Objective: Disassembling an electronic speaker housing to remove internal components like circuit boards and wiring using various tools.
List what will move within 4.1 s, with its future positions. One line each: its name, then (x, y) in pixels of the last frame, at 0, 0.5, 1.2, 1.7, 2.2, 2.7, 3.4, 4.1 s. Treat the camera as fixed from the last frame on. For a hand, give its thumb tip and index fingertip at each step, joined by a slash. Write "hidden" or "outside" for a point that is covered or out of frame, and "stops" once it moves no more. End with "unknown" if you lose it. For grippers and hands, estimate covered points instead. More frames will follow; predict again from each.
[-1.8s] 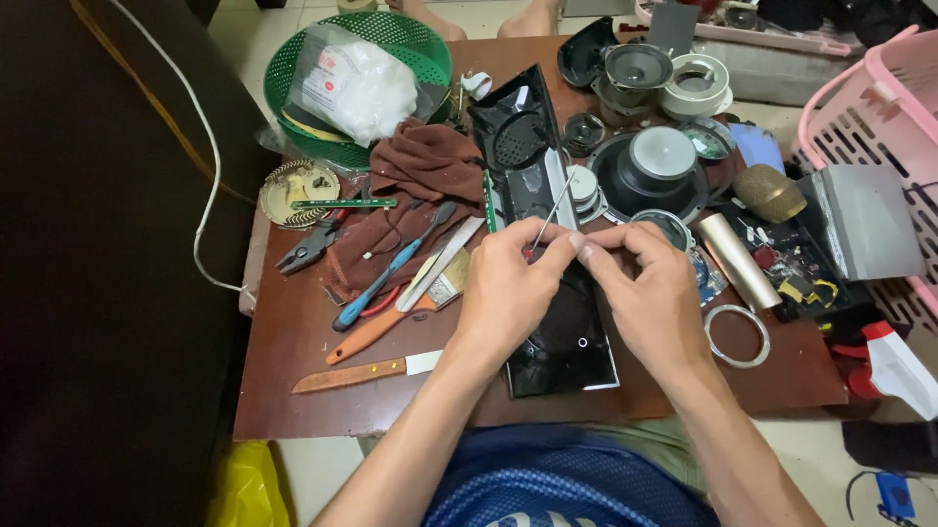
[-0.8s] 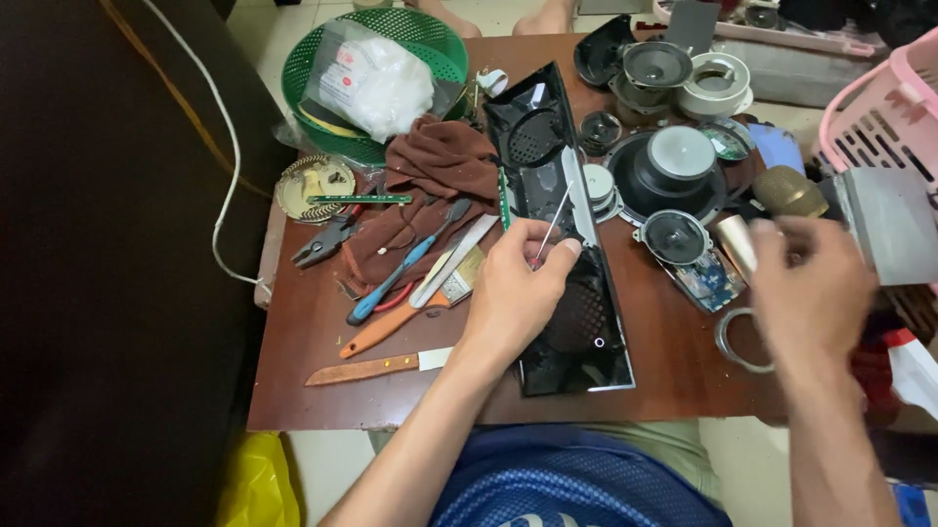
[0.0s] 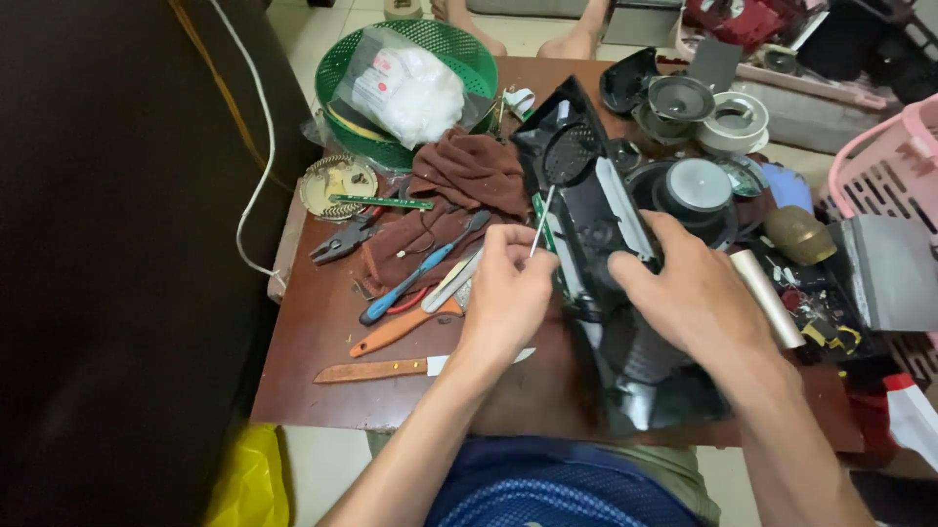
black plastic speaker housing: (604, 246) (622, 271) (620, 282) (615, 283) (616, 283) (613, 280) stops
red-handled screwdriver: (535, 242) (533, 245) (545, 232) (557, 222) (557, 226) (550, 226) (509, 216) (512, 235)
light grey plastic strip: (621, 209) (618, 243) (635, 244) (635, 246) (635, 246) (610, 240) (597, 240) (600, 237)
left hand: (544, 260)/(535, 241) (522, 259)/(538, 243) (549, 239)/(558, 226) (561, 224)/(573, 213) (558, 228)/(570, 218) (545, 222)/(550, 231) (502, 209)/(507, 211) (491, 224)/(499, 261)
right hand: (629, 266)/(646, 224) (599, 293)/(649, 263) (634, 289)/(640, 234) (623, 289)/(632, 237) (636, 291)/(646, 242) (636, 301)/(635, 230) (629, 297)/(629, 236) (627, 291)/(634, 234)

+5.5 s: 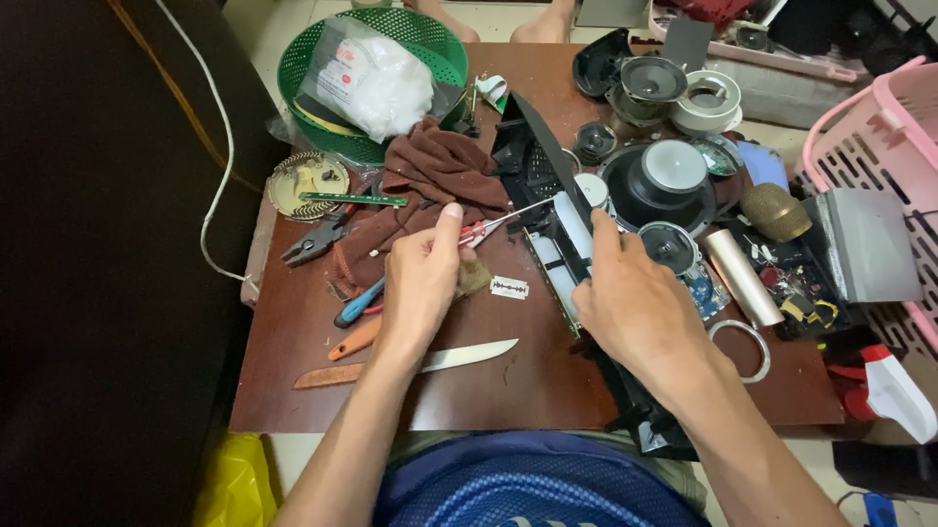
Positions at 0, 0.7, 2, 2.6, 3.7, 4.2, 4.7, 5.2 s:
red-handled screwdriver: (484, 227) (483, 234) (484, 226) (491, 232) (519, 189) (535, 171) (535, 214) (551, 233)
light grey plastic strip: (572, 227) (571, 227) (577, 229) (576, 228) (575, 228) (583, 225) (600, 229) (643, 216)
left hand: (457, 215)/(473, 261) (453, 217)/(465, 255) (464, 222)/(472, 226) (477, 219)/(484, 264) (544, 195)/(541, 223) (559, 201)/(553, 210) (567, 240)/(564, 248) (570, 249)/(583, 271)
right hand: (601, 287)/(604, 219) (596, 285)/(604, 220) (586, 282)/(606, 218) (585, 283)/(607, 219) (584, 285)/(606, 220) (592, 286)/(610, 221) (581, 251)/(597, 193) (613, 265)/(609, 253)

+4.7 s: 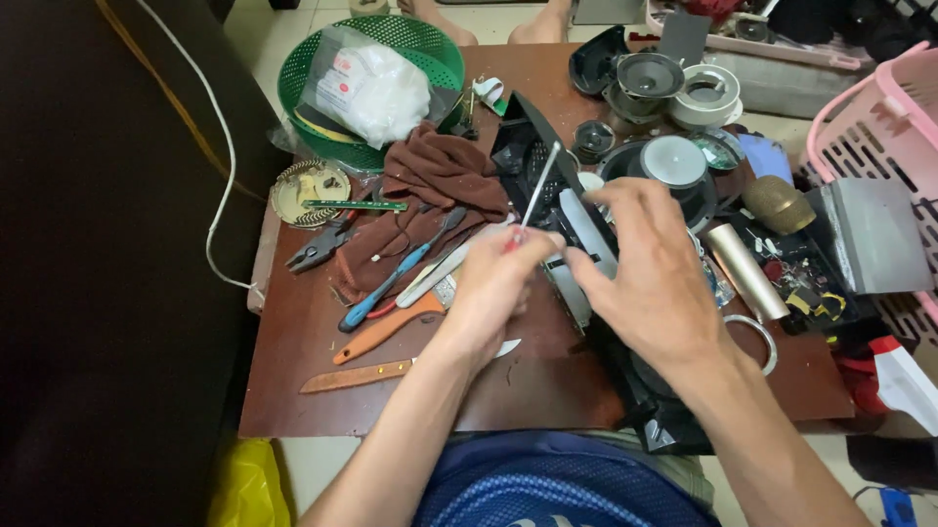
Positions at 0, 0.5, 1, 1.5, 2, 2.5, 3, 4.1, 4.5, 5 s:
black plastic speaker housing: (586, 266) (593, 265) (616, 267) (619, 271) (618, 272) (610, 274) (603, 278) (601, 276) (599, 274) (596, 269)
red-handled screwdriver: (528, 217) (543, 235) (560, 222) (595, 213) (596, 214) (580, 219) (578, 218) (562, 208) (563, 217) (579, 202)
light grey plastic strip: (585, 230) (623, 216) (623, 216) (635, 231) (633, 233) (625, 235) (609, 240) (596, 235) (607, 222) (606, 226)
left hand: (559, 241)/(557, 250) (562, 251)/(576, 272) (584, 233)/(583, 259) (644, 228)/(601, 259) (643, 237)/(605, 256) (625, 238)/(594, 256) (609, 253)/(593, 254) (581, 245)/(572, 254) (609, 244)/(590, 254) (592, 229)/(580, 246)
right hand: (574, 252)/(588, 194) (605, 265)/(601, 253) (788, 271)/(786, 275) (811, 272)/(810, 277) (802, 270)/(812, 278) (651, 246)/(650, 241) (630, 248)/(628, 249) (611, 244)/(606, 238) (617, 245)/(609, 236) (628, 251)/(614, 237)

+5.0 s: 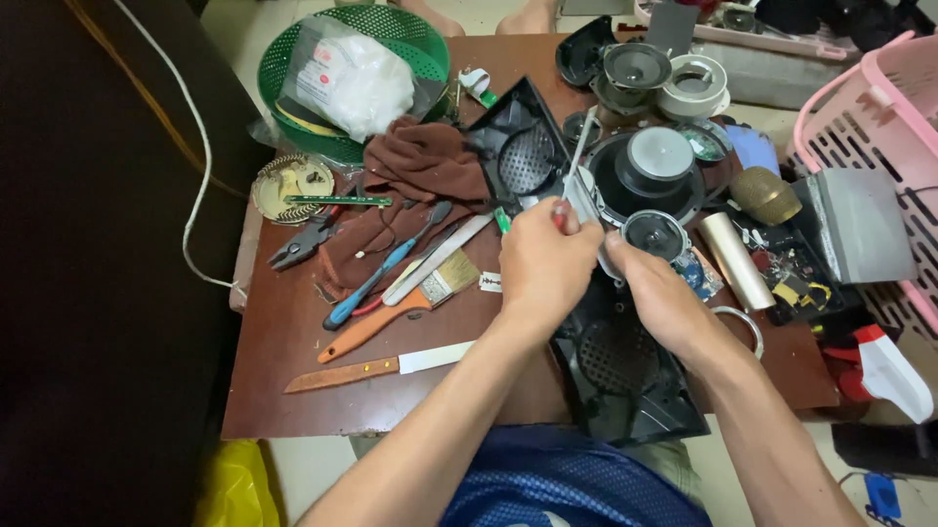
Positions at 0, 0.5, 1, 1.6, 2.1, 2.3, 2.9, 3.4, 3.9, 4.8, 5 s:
black plastic speaker housing: (583, 263) (555, 238) (517, 249) (518, 257) (517, 258) (520, 262) (500, 246) (549, 252) (546, 206) (558, 205) (557, 204)
red-handled screwdriver: (566, 196) (482, 213) (454, 220) (455, 226) (453, 225) (455, 229) (429, 229) (460, 232) (474, 253) (462, 292) (461, 293)
light grey plastic strip: (589, 220) (594, 220) (551, 237) (548, 232) (570, 235) (599, 224) (567, 224) hidden hidden hidden hidden
left hand: (578, 224)/(567, 240) (513, 195)/(499, 231) (518, 240)/(489, 245) (510, 244)/(487, 242) (513, 243)/(489, 240) (510, 244)/(487, 250) (490, 239)/(472, 251) (511, 235)/(481, 262) (512, 274)/(486, 283) (460, 297)/(463, 299) (461, 300)/(464, 301)
right hand: (615, 245)/(602, 231) (608, 235)/(591, 239) (564, 235)/(566, 252) (557, 267)/(572, 288) (572, 266)/(589, 286) (605, 266)/(612, 232) (576, 242)/(585, 228) (563, 250)/(569, 218) (559, 226)/(566, 200) (597, 269)/(586, 188) (596, 270)/(587, 187)

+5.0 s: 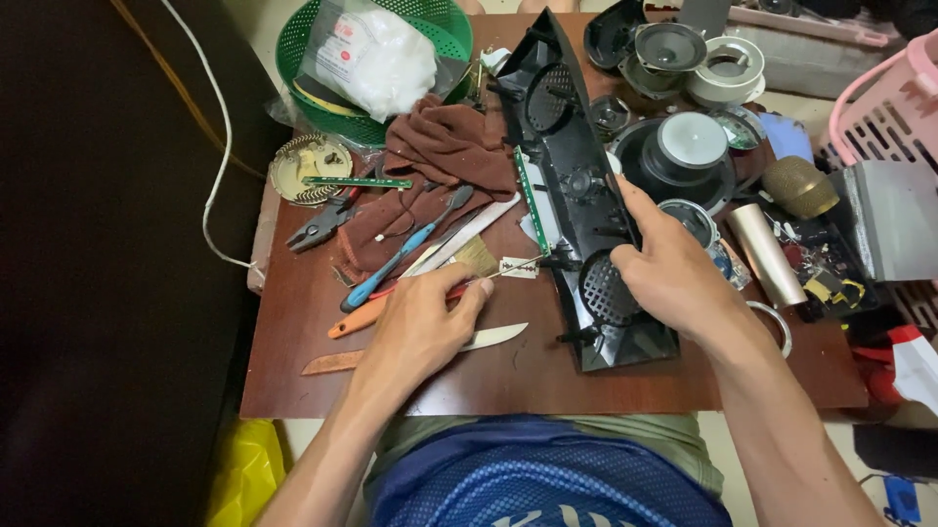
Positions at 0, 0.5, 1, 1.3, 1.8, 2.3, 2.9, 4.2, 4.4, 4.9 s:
black plastic speaker housing: (583, 190) (582, 192) (582, 191) (577, 188) (561, 186) (566, 187) (574, 187) stops
red-handled screwdriver: (481, 280) (480, 279) (480, 279) (476, 262) (482, 264) (472, 265) (476, 260) (464, 251) stops
left hand: (481, 286)/(483, 288) (480, 286)/(484, 285) (483, 285)/(483, 283) (485, 267)/(469, 264) (477, 268)/(468, 270) (465, 241)/(462, 277) (473, 253)/(456, 259) (461, 257)/(448, 259) (451, 243)/(452, 281) (450, 229)/(444, 277)
right hand: (623, 259)/(615, 173) (623, 259)/(616, 175) (629, 259)/(611, 182) (616, 265)/(606, 169) (613, 259)/(593, 168) (617, 260)/(597, 168) (620, 252)/(607, 175) (623, 255)/(614, 173) stops

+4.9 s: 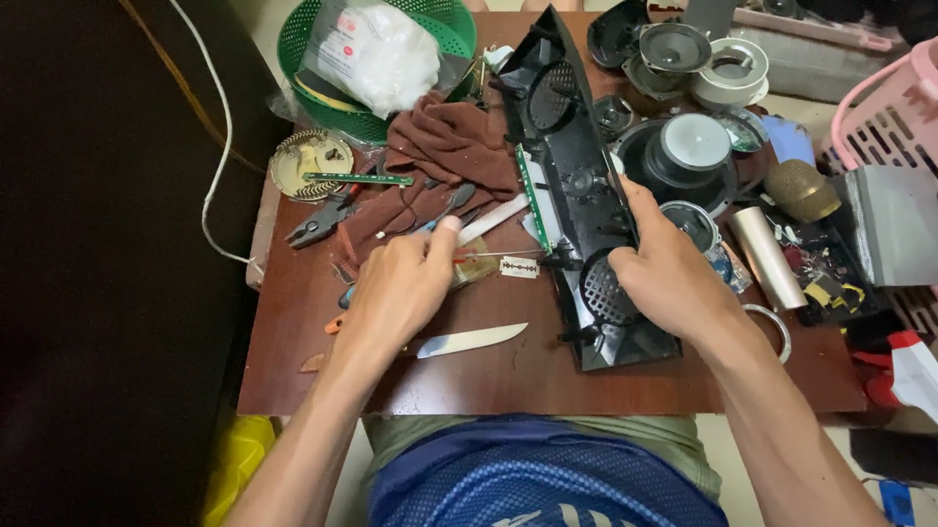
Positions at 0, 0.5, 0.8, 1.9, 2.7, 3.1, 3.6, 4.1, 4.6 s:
black plastic speaker housing: (583, 189) (578, 191) (577, 194) (577, 194) (576, 195) (576, 197) (573, 198) (569, 209) (571, 212)
red-handled screwdriver: (466, 258) (463, 248) (458, 250) (461, 243) (458, 256) (452, 251) (478, 219) (445, 248) (445, 248)
left hand: (454, 229)/(446, 276) (461, 245)/(444, 243) (460, 229)/(439, 278) (445, 261)/(448, 251) (453, 261)/(441, 244) (429, 223)/(428, 284) (484, 249)/(478, 241) (523, 259)/(512, 281) (558, 267)/(560, 285)
right hand: (628, 260)/(620, 177) (625, 262)/(619, 180) (622, 262)/(620, 183) (621, 270)/(618, 188) (621, 267)/(618, 187) (619, 269)/(622, 190) (612, 275)/(622, 196) (606, 278)/(611, 205) (582, 269)/(572, 258)

